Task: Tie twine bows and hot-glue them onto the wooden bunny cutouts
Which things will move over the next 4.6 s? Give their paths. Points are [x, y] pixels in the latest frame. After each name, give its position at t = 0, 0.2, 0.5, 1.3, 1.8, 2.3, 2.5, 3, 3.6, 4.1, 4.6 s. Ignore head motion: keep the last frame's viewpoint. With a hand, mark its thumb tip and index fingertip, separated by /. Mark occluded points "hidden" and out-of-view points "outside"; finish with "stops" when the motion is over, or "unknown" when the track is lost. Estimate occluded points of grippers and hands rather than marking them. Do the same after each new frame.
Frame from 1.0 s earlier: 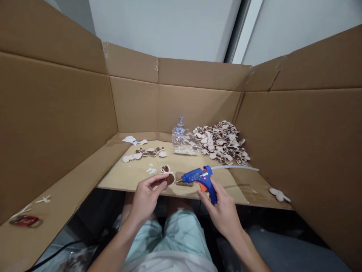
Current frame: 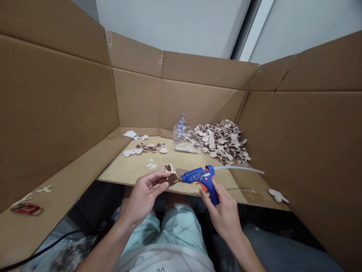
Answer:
brown and white bunny cutout: [170, 175] [170, 175] [170, 175] [157, 165] [143, 160] [140, 161] [141, 162] [143, 161] [151, 164] [152, 165] [153, 166]
small white label: hidden hidden hidden hidden hidden hidden [154, 166] [157, 164] [157, 172] stops
left hand: [170, 183]/[170, 175] [170, 183]/[170, 175] [170, 183]/[170, 176] [157, 171]/[157, 164] [144, 165]/[143, 157] [140, 164]/[141, 157] [141, 166]/[142, 159] [142, 166]/[143, 160] [153, 175]/[153, 166] [154, 175]/[154, 169] [155, 176]/[154, 172]
right hand: [203, 190]/[206, 177] [203, 191]/[206, 177] [205, 190]/[208, 176] [207, 182]/[210, 179] [178, 185]/[176, 179] [150, 168]/[152, 166] [152, 167]/[153, 166] [158, 164]/[163, 161] [162, 175]/[162, 174] stops

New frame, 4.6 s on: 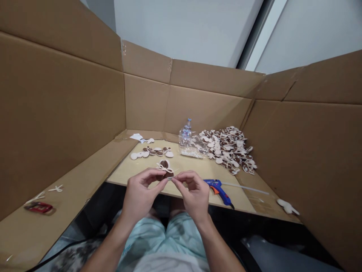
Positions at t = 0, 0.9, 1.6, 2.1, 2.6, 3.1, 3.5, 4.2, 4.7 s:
brown and white bunny cutout: [166, 170] [176, 179] [176, 180] [177, 181] [173, 179] [172, 179] [170, 176] [129, 151] [201, 156]
small white label: [171, 178] [174, 190] [177, 190] [176, 194] [176, 187] [175, 186] [172, 182] [130, 160] hidden
left hand: [169, 180]/[168, 176] [174, 189]/[176, 185] [176, 190]/[176, 184] [176, 191]/[179, 190] [173, 184]/[175, 182] [170, 180]/[174, 182] [168, 180]/[170, 180] [129, 160]/[132, 154] [191, 172]/[198, 166]
right hand: [174, 180]/[178, 179] [175, 192]/[180, 179] [178, 194]/[182, 180] [179, 194]/[183, 184] [202, 188]/[197, 188] [232, 174]/[229, 172] [227, 179]/[224, 178] [223, 185]/[222, 184] [213, 197]/[214, 201]

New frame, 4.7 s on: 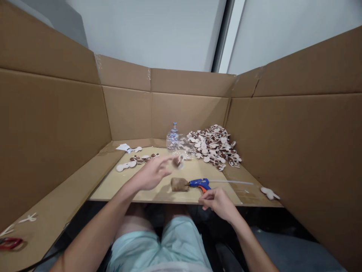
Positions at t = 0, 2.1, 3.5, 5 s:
brown and white bunny cutout: [123, 166] [126, 168] [168, 184] [165, 185]
left hand: [171, 178]/[177, 171] [127, 169]/[124, 166] [167, 191]/[168, 185] [168, 194]/[166, 182]
right hand: [198, 198]/[200, 202] [122, 229]/[120, 229] [202, 189]/[205, 188] [199, 194]/[206, 189]

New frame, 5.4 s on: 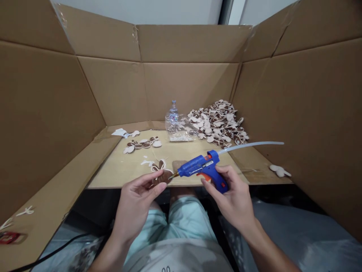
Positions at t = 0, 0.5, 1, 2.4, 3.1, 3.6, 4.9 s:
brown and white bunny cutout: [162, 175] [161, 172] [140, 160] [128, 161] [136, 164] [138, 166] [147, 177]
left hand: [164, 183]/[161, 170] [163, 182]/[159, 169] [142, 168]/[138, 157] [129, 167]/[130, 158] [137, 173]/[139, 164] [139, 174]/[142, 166] [147, 187]/[149, 187]
right hand: [205, 180]/[213, 174] [210, 177]/[217, 171] [204, 168]/[207, 165] [152, 167]/[150, 165] [149, 172]/[159, 166] [149, 171]/[157, 170] [146, 193]/[155, 175]

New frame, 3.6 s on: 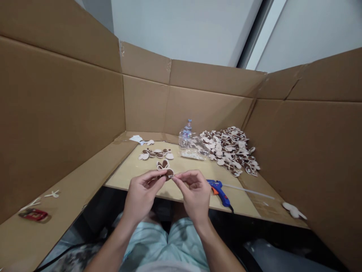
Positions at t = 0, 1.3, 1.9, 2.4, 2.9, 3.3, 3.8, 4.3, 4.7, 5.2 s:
blue hot glue gun: [217, 187] [217, 187] [217, 187] [217, 187] [217, 187] [217, 187] [217, 187] [217, 187] [216, 185] [219, 175]
brown and white bunny cutout: [166, 171] [175, 183] [177, 191] [184, 212] [188, 222] [187, 220] [187, 210] hidden hidden hidden
brown and white bunny cutout: [145, 156] [145, 156] [145, 156] [145, 156] [145, 156] [145, 156] [145, 156] [145, 154] [141, 149] [168, 167]
small white label: [171, 177] hidden [176, 203] [182, 222] [186, 233] [184, 228] [190, 222] hidden hidden hidden
left hand: [167, 178]/[169, 172] [174, 191]/[176, 192] [178, 197]/[175, 198] [179, 219]/[177, 210] [181, 230]/[180, 218] [182, 221]/[180, 214] [188, 222]/[179, 206] [153, 158]/[151, 156] [149, 148]/[146, 145] [173, 169]/[167, 168]
right hand: [175, 178]/[181, 178] [174, 196]/[180, 182] [180, 205]/[186, 186] [190, 231]/[193, 225] [195, 246]/[201, 231] [201, 257]/[210, 252] [191, 220]/[187, 218] [225, 183]/[222, 181] [223, 196]/[222, 195] [226, 190]/[224, 182]

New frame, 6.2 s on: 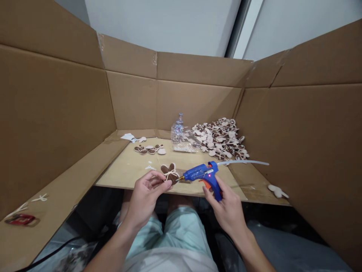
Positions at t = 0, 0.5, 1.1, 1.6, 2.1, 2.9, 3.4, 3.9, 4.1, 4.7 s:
blue hot glue gun: [204, 174] [206, 174] [208, 168] [198, 177] [193, 182] stops
brown and white bunny cutout: [170, 174] [170, 174] [168, 174] [141, 161] [136, 161] [135, 161] [140, 164] [142, 166] stops
small white label: hidden hidden hidden hidden hidden [155, 168] [151, 177] [150, 176] [151, 175] [153, 175]
left hand: [171, 182]/[165, 182] [172, 182]/[165, 183] [169, 181]/[163, 181] [142, 164]/[139, 162] [136, 163]/[135, 162] [136, 165]/[135, 163] [141, 172]/[140, 169] [145, 173]/[145, 172] stops
right hand: [205, 187]/[207, 177] [208, 188]/[211, 174] [208, 179]/[212, 170] [201, 180]/[205, 174] [152, 170]/[154, 167] [153, 166]/[156, 168] [156, 181]/[152, 182] [159, 178]/[150, 181] [159, 177]/[154, 180] [158, 176]/[159, 177]

